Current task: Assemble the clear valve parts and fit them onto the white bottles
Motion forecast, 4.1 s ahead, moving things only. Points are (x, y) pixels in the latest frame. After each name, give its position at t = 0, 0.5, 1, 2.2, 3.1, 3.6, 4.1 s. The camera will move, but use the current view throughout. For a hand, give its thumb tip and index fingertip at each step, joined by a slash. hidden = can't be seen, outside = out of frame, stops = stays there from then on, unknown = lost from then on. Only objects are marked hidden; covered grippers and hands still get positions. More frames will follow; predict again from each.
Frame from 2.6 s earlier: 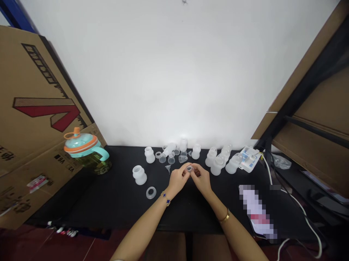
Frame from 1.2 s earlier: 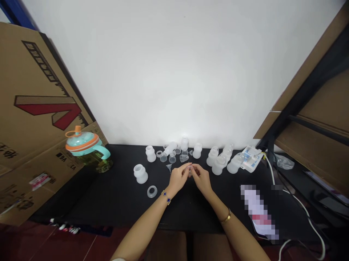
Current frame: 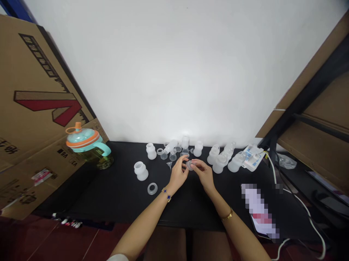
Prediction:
clear plastic valve assembly: (190, 165) (191, 165) (196, 169) (194, 171) (194, 169) (195, 169) (198, 169)
left hand: (189, 166)/(188, 156) (194, 169)/(191, 158) (198, 177)/(192, 154) (194, 168)/(196, 161) (199, 173)/(198, 164) (199, 173)/(198, 164) (179, 156)/(178, 151)
right hand: (192, 165)/(192, 163) (193, 164)/(193, 161) (190, 169)/(189, 166) (195, 163)/(197, 177) (198, 163)/(199, 176) (198, 163)/(197, 174) (200, 161)/(205, 174)

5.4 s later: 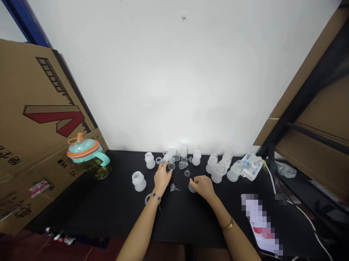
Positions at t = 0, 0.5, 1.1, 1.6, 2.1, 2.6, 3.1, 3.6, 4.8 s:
clear plastic valve assembly: (193, 187) (193, 184) (193, 180) (195, 180) (195, 180) (194, 180) (194, 181) (192, 179) (192, 174)
white plastic bottle: (150, 160) (150, 160) (150, 160) (150, 160) (152, 160) (158, 161) (170, 165) (179, 174) (183, 181)
left hand: (170, 169)/(170, 163) (174, 169)/(171, 160) (173, 166)/(172, 158) (161, 162)/(152, 154) (159, 163)/(153, 156) (160, 162)/(161, 159) (169, 163)/(168, 158) (174, 164)/(175, 162) (184, 170)/(181, 166)
right hand: (192, 179)/(198, 188) (190, 179)/(197, 184) (192, 178)/(195, 180) (194, 179)/(193, 179) (194, 180)/(193, 178) (194, 180)/(192, 177) (194, 180)/(192, 176) (193, 180)/(191, 174) (193, 171)/(194, 173)

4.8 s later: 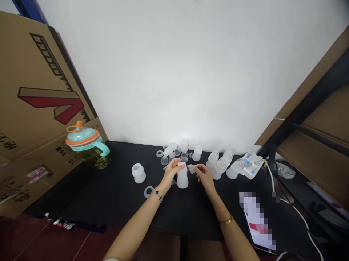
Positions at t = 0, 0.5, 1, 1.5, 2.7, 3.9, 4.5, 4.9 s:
clear plastic valve assembly: (191, 169) (194, 167) (195, 169) (192, 168) (199, 165) stops
white plastic bottle: (183, 175) (181, 177) (180, 176) (182, 177) (190, 175) stops
left hand: (184, 165)/(181, 161) (185, 165)/(183, 161) (184, 164)/(182, 161) (186, 165)/(184, 162) (192, 175)/(191, 166) (189, 176)/(189, 166) (191, 176)/(191, 165) (192, 178)/(193, 166)
right hand: (194, 166)/(194, 168) (197, 163)/(196, 170) (198, 163)/(197, 170) (195, 165)/(194, 168) (203, 163)/(200, 164) stops

